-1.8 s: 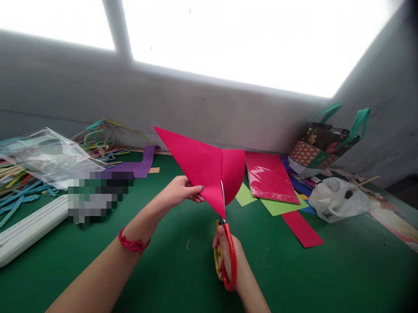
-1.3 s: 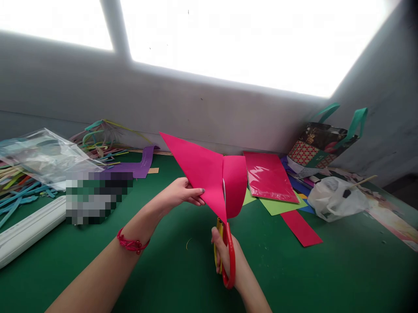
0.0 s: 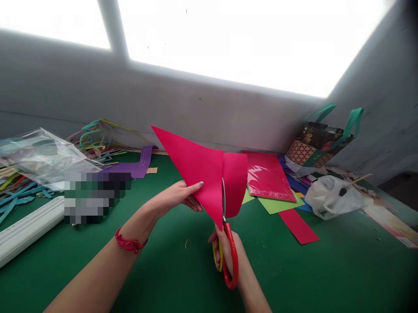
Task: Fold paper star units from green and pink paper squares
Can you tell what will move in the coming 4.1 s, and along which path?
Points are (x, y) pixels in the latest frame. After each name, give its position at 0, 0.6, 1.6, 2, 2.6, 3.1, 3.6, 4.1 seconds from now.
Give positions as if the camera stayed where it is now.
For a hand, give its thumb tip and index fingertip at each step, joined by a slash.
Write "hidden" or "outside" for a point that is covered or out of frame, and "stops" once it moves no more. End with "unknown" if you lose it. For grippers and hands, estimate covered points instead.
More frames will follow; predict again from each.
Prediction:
pink folded paper sheet: (199, 170) (202, 173) (203, 174) (202, 175) (204, 176) (209, 181) stops
red and yellow scissors: (226, 235) (227, 237) (229, 239) (229, 238) (228, 240) stops
left hand: (204, 185)/(206, 200) (207, 191)/(209, 192) (209, 192)/(210, 191) (208, 192)/(210, 192) (209, 194)/(212, 194) (213, 200)/(215, 201) stops
right hand: (216, 223)/(212, 241) (219, 222)/(208, 229) (220, 220)/(213, 235) (221, 220)/(215, 238) (221, 221)/(214, 237) (221, 224)/(214, 236) (221, 224)/(215, 236) (219, 225)/(217, 240)

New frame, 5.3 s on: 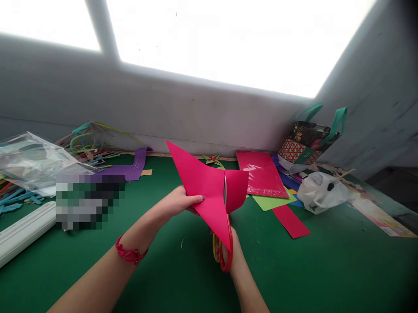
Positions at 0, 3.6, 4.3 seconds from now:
pink folded paper sheet: (204, 185) (198, 189) (170, 195)
red and yellow scissors: (225, 239) hidden (237, 217)
pink paper offcut strip: (237, 189) (251, 213) (236, 197)
left hand: (205, 197)/(207, 193) (203, 201)/(203, 197) (179, 204)/(180, 207)

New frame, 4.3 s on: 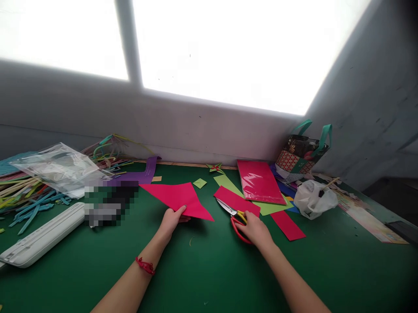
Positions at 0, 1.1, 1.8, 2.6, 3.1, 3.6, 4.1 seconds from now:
pink folded paper sheet: (180, 198) (201, 207) (207, 208) (207, 212) (211, 206) (208, 213) (210, 215)
red and yellow scissors: (238, 218) (250, 206) stops
pink paper offcut strip: (236, 201) (234, 190) stops
left hand: (188, 206)/(187, 209) (203, 213)/(203, 215) (173, 195)/(178, 196) (181, 202)/(183, 195) (182, 203)/(189, 200) (189, 215)/(192, 207) (189, 215)/(194, 215)
right hand: (236, 222)/(242, 220) (217, 219)/(212, 217) (224, 218)/(222, 221) (226, 214)/(228, 219) (226, 215)/(227, 218) (226, 214)/(227, 218) (233, 207)/(235, 213)

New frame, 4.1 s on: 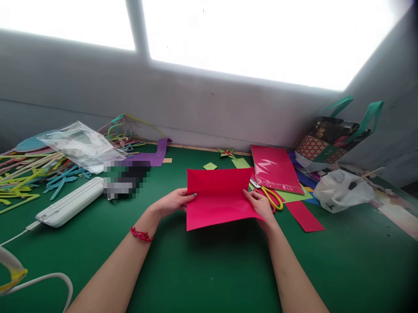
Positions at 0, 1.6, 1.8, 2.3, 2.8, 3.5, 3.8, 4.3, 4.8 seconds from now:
pink folded paper sheet: (220, 198) (213, 232) (214, 227) (216, 210) (218, 221) (218, 226) (218, 226) (217, 230) (215, 231)
right hand: (245, 192)/(247, 198) (235, 207)/(230, 208) (239, 196)/(233, 190) (231, 189)/(225, 193) (226, 195)/(220, 193) (227, 195)/(228, 200) (227, 193)/(224, 195) (226, 194)/(225, 197) (228, 192)/(226, 192)

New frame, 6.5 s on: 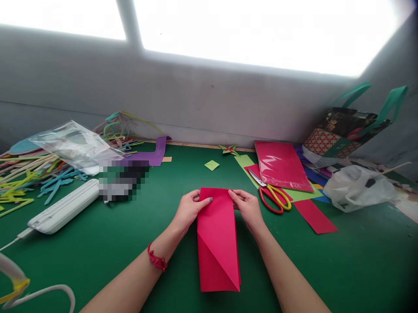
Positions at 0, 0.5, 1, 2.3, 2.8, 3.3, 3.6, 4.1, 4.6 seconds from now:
pink folded paper sheet: (217, 238) (219, 239) (220, 239) (225, 246) (226, 263) (229, 251) (229, 246) (230, 247) (227, 243)
left hand: (213, 198)/(211, 194) (213, 197)/(212, 194) (212, 196)/(212, 195) (200, 187)/(200, 197) (212, 211)/(206, 220) (205, 199)/(203, 207) (205, 190)/(209, 193) (209, 195)/(214, 206) (210, 196)/(213, 208)
right hand: (232, 192)/(227, 193) (233, 192)/(228, 194) (233, 193)/(229, 193) (230, 194)/(228, 195) (219, 209)/(214, 210) (229, 197)/(227, 197) (232, 195)/(229, 194) stops

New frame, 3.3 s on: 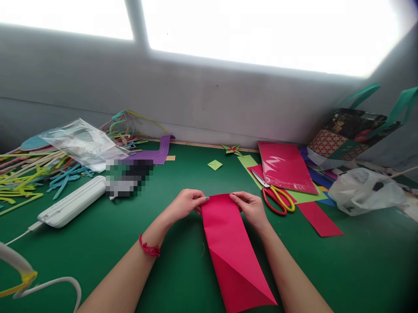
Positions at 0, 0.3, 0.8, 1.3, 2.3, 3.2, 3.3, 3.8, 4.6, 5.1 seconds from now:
pink folded paper sheet: (232, 250) (232, 246) (233, 246) (230, 242) (229, 231) (227, 225) (227, 223) (225, 223) (221, 218) (223, 215)
left hand: (209, 198)/(206, 206) (209, 189)/(213, 192) (213, 194)/(217, 205) (214, 195)/(217, 207) (216, 198)/(219, 208) (220, 205)/(222, 207) (219, 205)/(221, 208) (221, 208)/(220, 212) (215, 211)/(206, 215) (214, 212)/(205, 215)
right hand: (233, 197)/(230, 197) (235, 195)/(233, 193) (236, 193)/(233, 193) (237, 193)/(235, 191) (241, 190)/(240, 188) (246, 188)/(244, 187) (246, 188)/(244, 187) (247, 187)/(245, 186) (247, 188)/(245, 187) (250, 188)/(248, 186)

